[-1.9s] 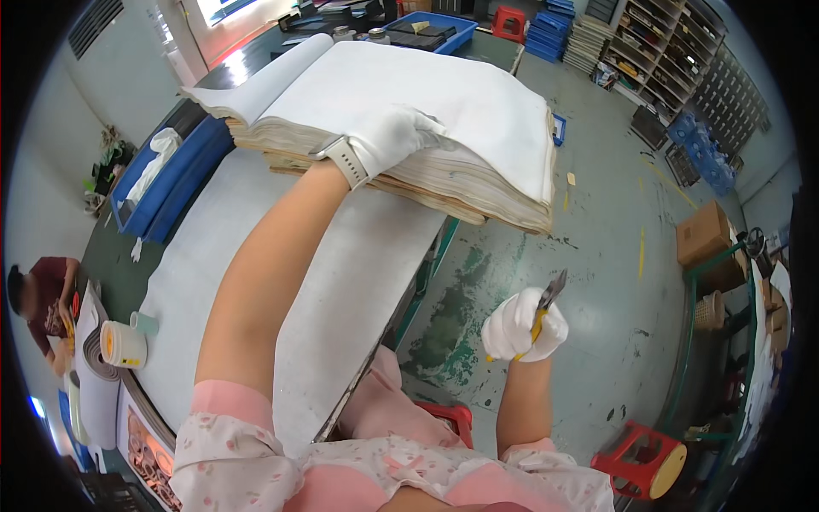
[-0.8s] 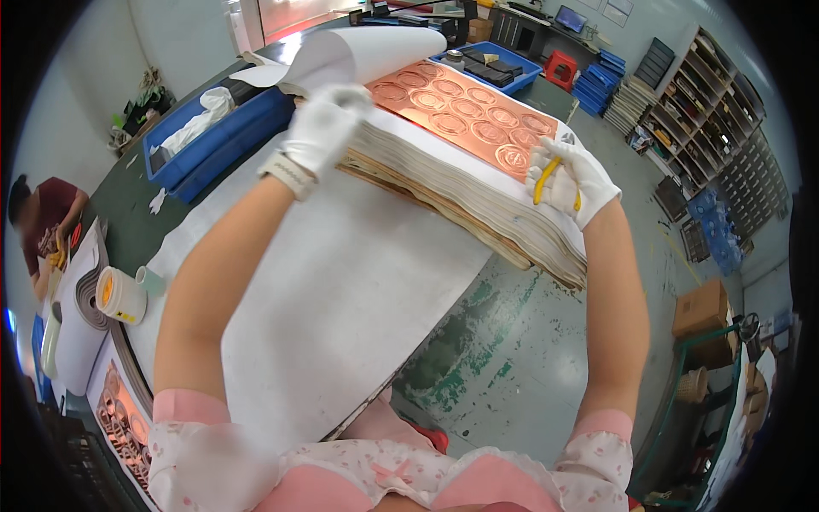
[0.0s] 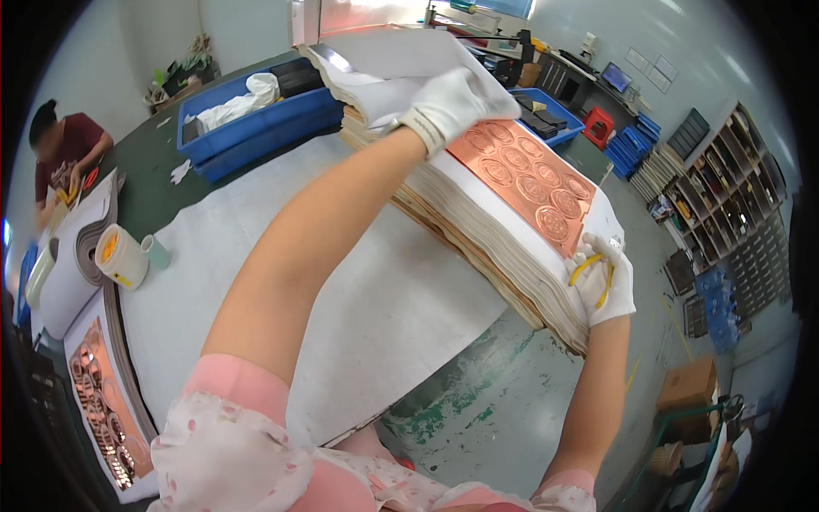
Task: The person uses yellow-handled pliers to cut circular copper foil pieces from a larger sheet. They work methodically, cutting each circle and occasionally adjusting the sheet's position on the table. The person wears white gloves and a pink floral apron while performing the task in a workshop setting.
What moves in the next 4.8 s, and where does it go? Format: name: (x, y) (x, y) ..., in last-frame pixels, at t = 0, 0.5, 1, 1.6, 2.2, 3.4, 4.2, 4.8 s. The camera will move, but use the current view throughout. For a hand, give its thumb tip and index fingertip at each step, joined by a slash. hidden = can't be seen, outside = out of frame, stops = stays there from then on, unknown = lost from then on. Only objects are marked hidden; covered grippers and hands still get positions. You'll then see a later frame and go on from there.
yellow-handled pliers: (603, 257) (603, 259) (596, 256) (612, 264) (616, 266) (397, 480) (321, 485) (312, 478)
copper foil sheet with embossed discs: (525, 178) (525, 178) (525, 178) (529, 165) (625, 137) (219, 429) (235, 424) (243, 409)
white separator paper sheet: (409, 70) (442, 154) (359, 76) (370, 71) stops
left hand: (507, 111)/(480, 93) (505, 225)/(510, 218) (251, 43)/(239, 44) (549, 248)/(552, 234) (576, 95)/(596, 87) (238, 461)/(246, 454) (220, 466)/(243, 460) (249, 454)/(258, 465)
right hand: (602, 239)/(589, 237) (606, 243)/(595, 238) (598, 240)/(580, 232) (622, 246)/(602, 241) (626, 250)/(610, 242) (376, 478)/(376, 479) (305, 502)/(323, 490) (300, 501)/(323, 487)

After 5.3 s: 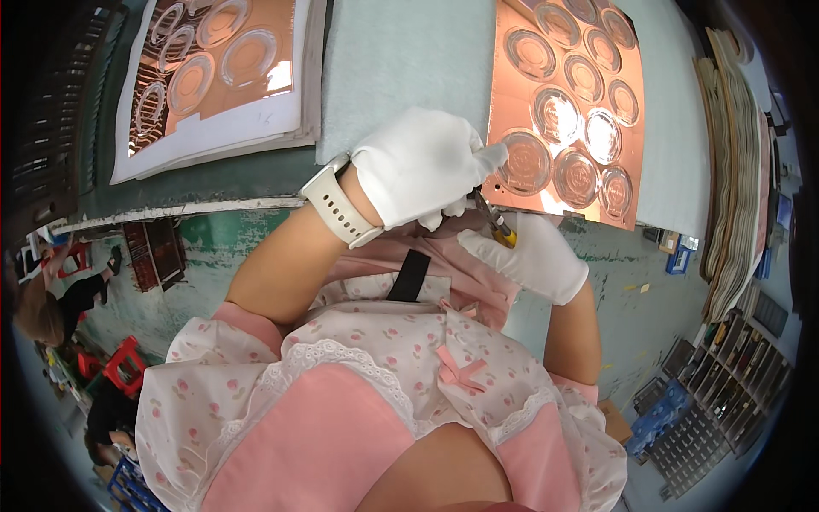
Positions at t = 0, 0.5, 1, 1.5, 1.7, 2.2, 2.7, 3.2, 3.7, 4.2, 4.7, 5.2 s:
yellow-handled pliers: (500, 227) (505, 227) (488, 228) (486, 228) (480, 227) (475, 216) (477, 214) (476, 218) (474, 215) (474, 215) stops
copper foil sheet with embossed discs: (572, 102) (581, 73) (582, 79) (585, 80) (580, 87) (578, 96) (578, 99) (574, 92) (576, 92) (578, 94) (578, 97) (576, 104)
copper foil sheet with embossed rings: (207, 64) (207, 64) (207, 64) (207, 64) (207, 64) (207, 64) (207, 64) (207, 64) (194, 17) (198, 8) (209, 8) (218, 18)
left hand: (513, 157)/(464, 185) (534, 178)/(466, 217) (512, 184)/(461, 215) (490, 201)/(470, 203) (432, 277)/(467, 273) (504, 266)/(493, 259) (495, 266)/(501, 254) (274, 144)/(254, 56) (251, 143)/(254, 81) (195, 111)/(220, 77) (206, 119)/(226, 91) (454, 272)/(434, 264)
right hand: (469, 242)/(476, 229) (470, 233)/(470, 209) (453, 232)/(460, 228) (447, 237)/(453, 241) (441, 235)/(454, 248) (437, 215)/(436, 222) (445, 216)/(448, 230) (441, 219)/(453, 245) (440, 217)/(451, 238) (440, 217)/(448, 240) (434, 218)/(435, 225) (433, 218)/(439, 220)

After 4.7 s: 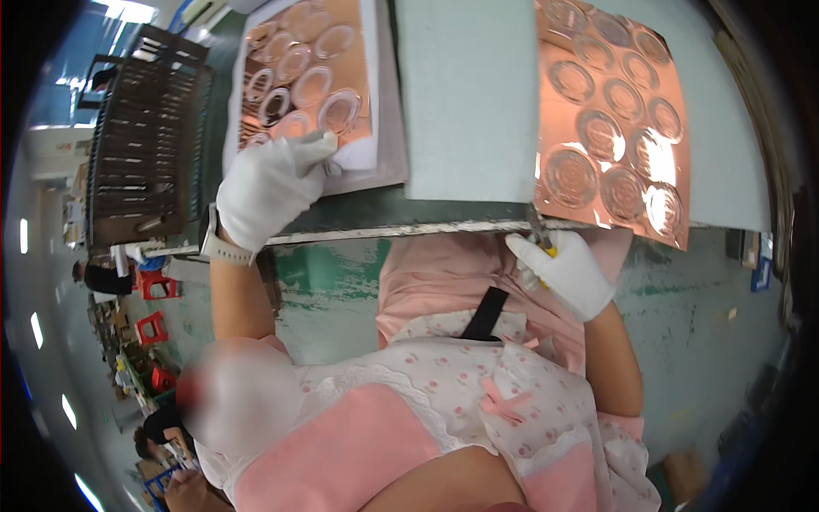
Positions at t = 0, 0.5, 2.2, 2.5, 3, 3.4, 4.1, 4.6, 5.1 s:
yellow-handled pliers: (544, 242) (545, 244) (624, 288) (682, 261) (578, 319) (582, 316) (583, 303) (583, 272) (609, 251)
copper foil sheet with embossed discs: (616, 113) (618, 121) (631, 116) (565, 123) (557, 138) (546, 140) (539, 130) (530, 109) (518, 89)
left hand: (315, 161)/(330, 140) (531, 288)/(515, 284) (611, 166)/(588, 210) (610, 262)/(596, 263) (613, 256)/(603, 280) (575, 282)/(606, 265) (584, 321)/(581, 299) (592, 296)/(578, 292) (622, 292)/(617, 284)
right hand: (513, 245)/(516, 253) (512, 245)/(519, 249) (586, 284)/(584, 275) (668, 230)/(668, 229) (550, 312)/(553, 307) (547, 316)/(558, 279) (555, 294)/(554, 296) (560, 259)/(558, 259) (579, 249)/(579, 256)

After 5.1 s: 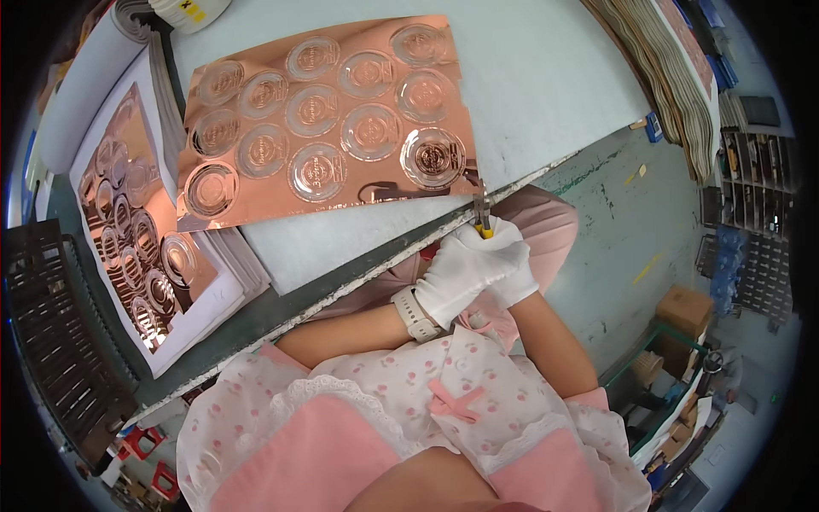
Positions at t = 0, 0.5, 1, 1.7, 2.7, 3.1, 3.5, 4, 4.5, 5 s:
yellow-handled pliers: (484, 221) (485, 218) (499, 202) (506, 203) (501, 205) (502, 207) (504, 208) (507, 215) (505, 209) (501, 210)
left hand: (514, 253)/(506, 245) (511, 240)/(508, 237) (483, 208)/(511, 212) (514, 242)/(518, 258) (473, 230)/(477, 212) (471, 237)/(478, 217) stops
right hand: (454, 236)/(458, 240) (463, 232)/(469, 240) (478, 217)/(482, 224) (498, 207)/(488, 217) (484, 240)/(482, 224) (484, 241)/(483, 225) (488, 244)/(490, 232) (499, 242)/(500, 245) (499, 230)/(493, 234) (493, 229)/(486, 233)

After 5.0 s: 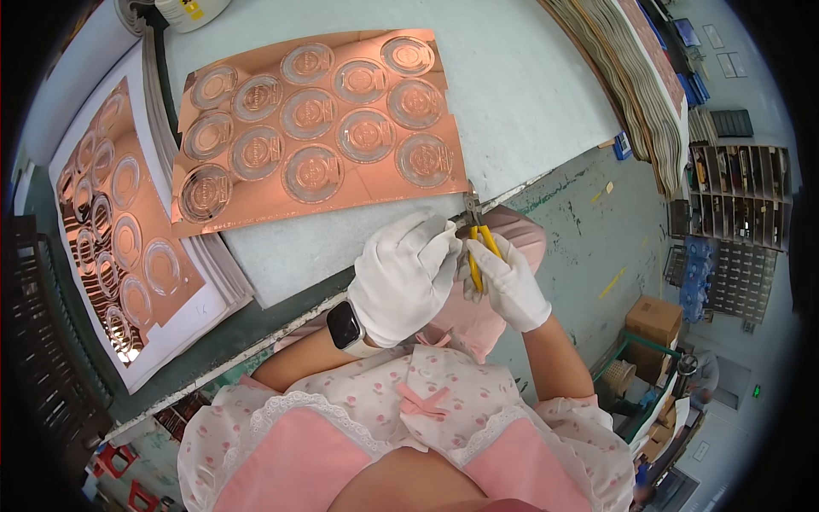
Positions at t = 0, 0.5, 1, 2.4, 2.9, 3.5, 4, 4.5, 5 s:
yellow-handled pliers: (477, 227) (476, 227) (476, 227) (473, 223) (473, 217) (534, 181) (525, 168) (512, 162) (530, 189)
copper foil sheet with embossed discs: (314, 123) (313, 123) (314, 123) (316, 120) (322, 111) (356, 121) (359, 127) (349, 129) (349, 136)
left hand: (444, 253)/(459, 232) (444, 252)/(458, 230) (445, 252)/(458, 232) (503, 250)/(491, 247) (495, 238)/(493, 238) (500, 274)/(497, 261) (622, 231)/(580, 218) (598, 218)/(567, 220) (545, 172)/(556, 195)
right hand: (471, 245)/(463, 249) (470, 243)/(460, 247) (469, 245)/(460, 248) (455, 236)/(454, 247) (448, 244)/(454, 245) (515, 194)/(521, 208) (574, 163)/(553, 170) (517, 183)/(515, 202) (525, 211)/(519, 214)

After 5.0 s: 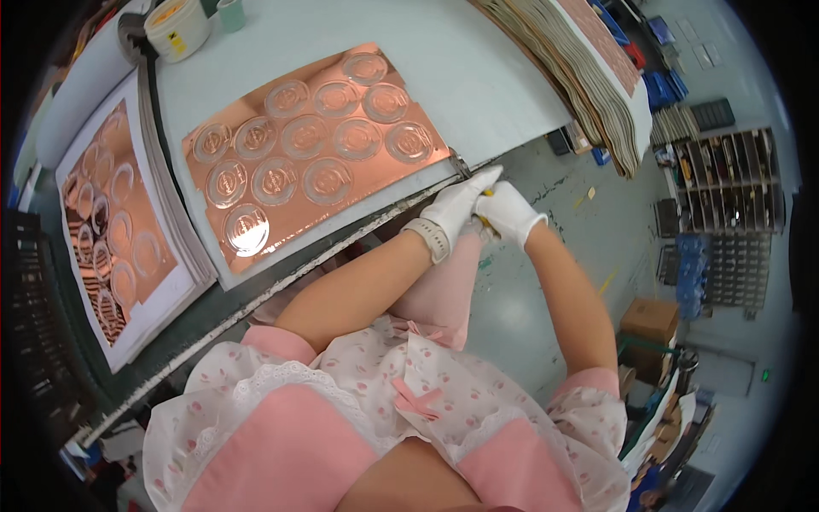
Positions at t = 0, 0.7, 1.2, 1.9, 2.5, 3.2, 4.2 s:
yellow-handled pliers: (476, 184) (474, 187) (500, 177) (489, 159) (480, 145) (491, 166) (490, 160)
copper foil sheet with embossed discs: (307, 148) (317, 158) (337, 154) (331, 163) (326, 154) (325, 142) (327, 138)
left hand: (486, 165)/(502, 187) (482, 202)/(486, 186) (543, 208)/(536, 205) (546, 178)/(523, 195) (525, 105)/(512, 96) (522, 115)/(512, 92) (526, 102)/(512, 88)
right hand: (472, 205)/(469, 210) (490, 163)/(457, 198) (504, 152)/(502, 188) (495, 161)/(488, 185) (499, 150)/(498, 173) (504, 165)/(506, 176) (500, 144)/(498, 180)

